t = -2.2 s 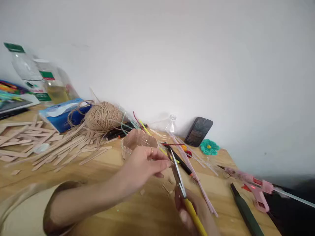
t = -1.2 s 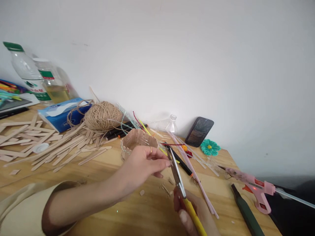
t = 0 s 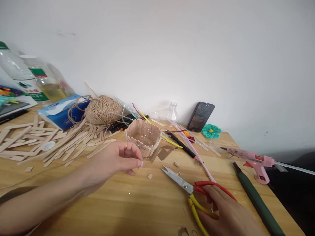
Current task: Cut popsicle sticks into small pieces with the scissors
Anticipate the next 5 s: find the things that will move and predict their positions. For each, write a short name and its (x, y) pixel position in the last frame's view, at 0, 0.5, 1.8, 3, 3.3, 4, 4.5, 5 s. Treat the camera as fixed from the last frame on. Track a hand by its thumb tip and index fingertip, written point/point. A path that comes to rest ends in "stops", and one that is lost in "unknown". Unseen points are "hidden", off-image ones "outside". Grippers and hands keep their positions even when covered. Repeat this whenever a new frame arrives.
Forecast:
scissors with red and yellow handles: (191, 191) (199, 183) (197, 179) stops
small trimmed popsicle stick piece: (142, 164) (147, 179) (156, 175) (161, 166) (159, 162) (160, 166) (159, 169) (160, 172)
small square popsicle stick piece: (150, 176) (150, 176) (179, 172) (172, 162) (163, 163) (158, 165) (158, 168) (157, 172)
left hand: (145, 163)/(142, 161) (151, 178)/(147, 177) (158, 176)/(156, 173) (162, 166)/(162, 165) (161, 164)/(161, 163) (159, 166)/(161, 164) (159, 168)/(164, 168) (159, 171)/(164, 172)
right hand: (200, 205)/(197, 191) (206, 199)/(206, 185) (185, 169)/(179, 170) (174, 164)/(173, 164) (166, 165)/(170, 159) (162, 166)/(171, 162) (162, 169)/(170, 168) (161, 171)/(170, 172)

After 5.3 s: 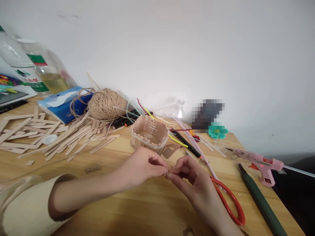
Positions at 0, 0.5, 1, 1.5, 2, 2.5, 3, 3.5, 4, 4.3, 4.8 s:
left hand: (168, 171)/(169, 173) (168, 167)/(170, 170) (168, 169)/(172, 167) (167, 167)/(170, 166) (167, 169)/(170, 165) (169, 169)/(172, 168) (168, 170)/(171, 167) (166, 168)/(170, 166) (167, 170)/(171, 167) (167, 171)/(171, 169) (169, 172)/(172, 171)
right hand: (169, 172)/(176, 172) (169, 170)/(167, 178) (171, 169)/(170, 178) stops

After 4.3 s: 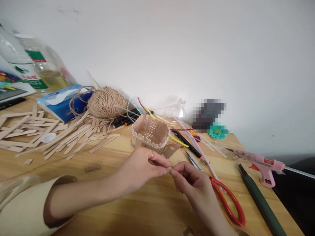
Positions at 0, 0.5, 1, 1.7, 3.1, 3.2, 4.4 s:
small trimmed popsicle stick piece: (169, 169) (169, 170) (169, 172) (168, 175) hidden hidden (172, 183)
small square popsicle stick piece: (170, 170) (170, 172) (170, 173) (168, 176) hidden hidden hidden
left hand: (168, 171)/(172, 169) (170, 172)/(173, 172) (170, 171)/(170, 171) (171, 172)/(169, 172) (169, 170)/(167, 171) (170, 170)/(167, 171) (173, 182)/(165, 179)
right hand: (170, 168)/(173, 180) (169, 171)/(172, 180) (169, 173)/(170, 179) (166, 177)/(167, 179) unknown

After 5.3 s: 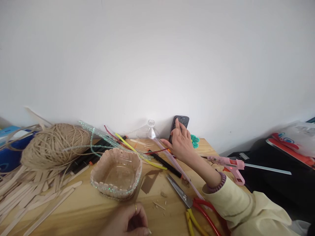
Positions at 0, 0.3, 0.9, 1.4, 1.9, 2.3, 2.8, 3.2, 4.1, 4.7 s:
left hand: (151, 230)/(144, 228) (150, 233)/(143, 230) (152, 233)/(143, 231) (154, 232)/(143, 231) (151, 233)/(144, 233) (147, 232)/(143, 230) (149, 233)/(144, 232) (148, 233)/(143, 232) (147, 235)/(143, 235) (148, 235)/outside
right hand: (161, 140)/(172, 137) (170, 151)/(180, 148) (169, 151)/(178, 150) (171, 155)/(179, 153) (176, 160)/(177, 158) (186, 156)/(177, 151) (186, 155)/(185, 151) (178, 148)/(178, 144) (171, 149)/(171, 147) (169, 150)/(170, 147)

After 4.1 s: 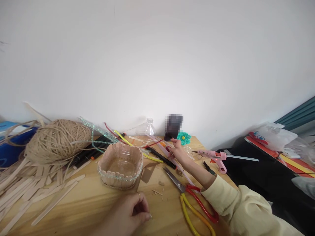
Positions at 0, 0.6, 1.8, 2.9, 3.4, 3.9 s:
right hand: (166, 145)/(167, 143) (165, 145)/(165, 143) (173, 135)/(178, 130) unknown

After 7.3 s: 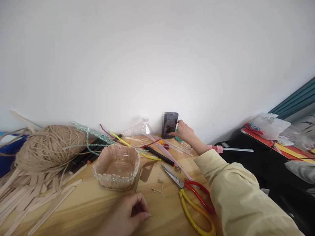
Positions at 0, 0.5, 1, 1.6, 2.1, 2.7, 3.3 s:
small trimmed popsicle stick piece: (151, 215) (150, 215) (149, 215) (146, 198) (142, 178) (141, 172) (143, 184)
left hand: (149, 214)/(145, 216) (148, 214)/(144, 216) (148, 214)/(144, 215) (152, 205)/(151, 203) (143, 173)/(142, 176) (140, 172)/(139, 174) (142, 181)/(143, 183)
right hand: (174, 129)/(175, 125) (174, 117)/(177, 113) (179, 114)/(182, 110) (130, 226)/(137, 199) (142, 181)/(131, 173) (147, 172)/(139, 172) (143, 183)/(146, 199)

